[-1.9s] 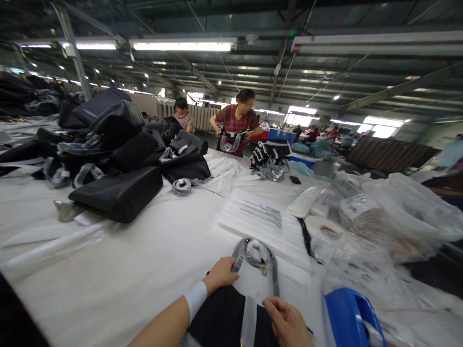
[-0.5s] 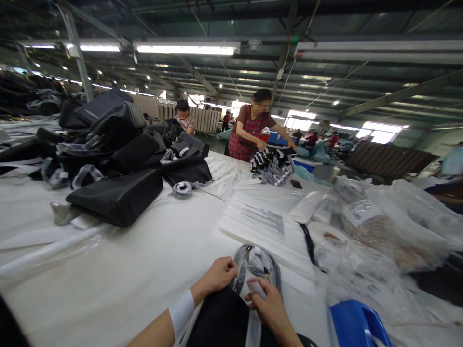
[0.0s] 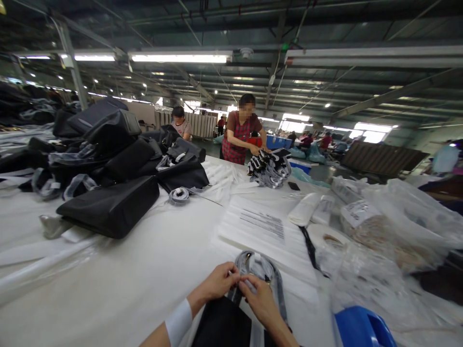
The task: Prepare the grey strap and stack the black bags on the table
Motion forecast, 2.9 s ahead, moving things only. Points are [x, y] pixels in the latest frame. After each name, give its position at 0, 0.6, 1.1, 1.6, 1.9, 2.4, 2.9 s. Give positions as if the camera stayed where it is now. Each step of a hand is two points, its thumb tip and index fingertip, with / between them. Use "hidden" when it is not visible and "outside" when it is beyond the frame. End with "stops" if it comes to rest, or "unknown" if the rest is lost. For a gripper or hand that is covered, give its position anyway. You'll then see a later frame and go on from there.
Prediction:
black bag with grey strap: [231, 326] [232, 327] [236, 334] [243, 334] [245, 332] [243, 330] [240, 336]
small hang tag with string: [247, 285] [248, 288] [257, 298] [257, 296] [253, 287] [249, 290] [243, 295]
left hand: [242, 276]/[238, 279] [240, 279]/[239, 282] [238, 274]/[236, 276] [253, 295]/[256, 283] [255, 296]/[261, 284] [241, 289]/[244, 294] [235, 293]/[237, 294]
right hand: [240, 280]/[236, 283] [242, 281]/[240, 285] [248, 295]/[251, 287] [262, 294]/[257, 279] [255, 284]/[251, 277] [255, 284]/[255, 277] [250, 300]/[241, 289]

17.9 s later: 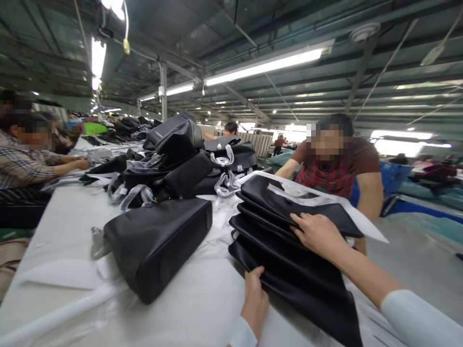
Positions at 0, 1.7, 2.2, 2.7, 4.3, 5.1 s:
stack of flat black bags: [293, 246] [245, 262] [228, 272] stops
right hand: [293, 224]/[292, 220] [252, 258]/[258, 225] unknown

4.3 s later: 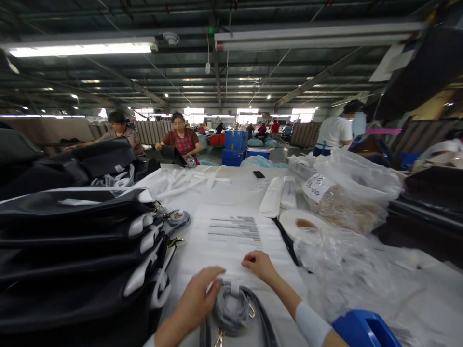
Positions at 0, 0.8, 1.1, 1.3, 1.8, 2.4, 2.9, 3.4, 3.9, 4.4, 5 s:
clear printed plastic bag: [231, 241] [231, 241] [231, 241] [231, 241] [231, 241] [231, 241] [234, 236] [233, 233] [232, 228] [235, 228] [237, 235]
left hand: [220, 279]/[221, 273] [212, 287]/[217, 258] [200, 296]/[206, 270] [205, 285]/[209, 270] [204, 282]/[207, 272] [222, 265]/[218, 268] [221, 258]/[224, 255] [229, 268]/[224, 257] [236, 247]/[231, 250] [227, 246]/[226, 249] [189, 235]/[189, 236]
right hand: [246, 265]/[245, 265] [264, 301]/[256, 272] [268, 307]/[264, 282] [266, 300]/[262, 282] [268, 295]/[264, 288] [260, 267]/[259, 274] [258, 267]/[256, 272] [251, 253]/[253, 258] [248, 247]/[251, 250] [250, 251]/[252, 254] [292, 247]/[291, 248]

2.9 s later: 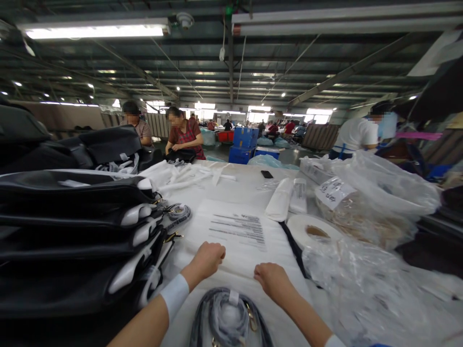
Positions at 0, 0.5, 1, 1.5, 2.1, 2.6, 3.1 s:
clear printed plastic bag: [236, 237] [236, 234] [235, 228] [238, 229] [239, 236] [244, 254] [232, 249]
left hand: [220, 259]/[224, 256] [228, 271]/[224, 258] [238, 249]/[232, 251] [228, 247]/[226, 249] [187, 231]/[188, 231] unknown
right hand: [260, 274]/[257, 279] [254, 257]/[255, 263] [250, 251]/[254, 255] [252, 255]/[255, 258] [301, 255]/[299, 257] [303, 264]/[313, 266] [288, 276]/[292, 280]

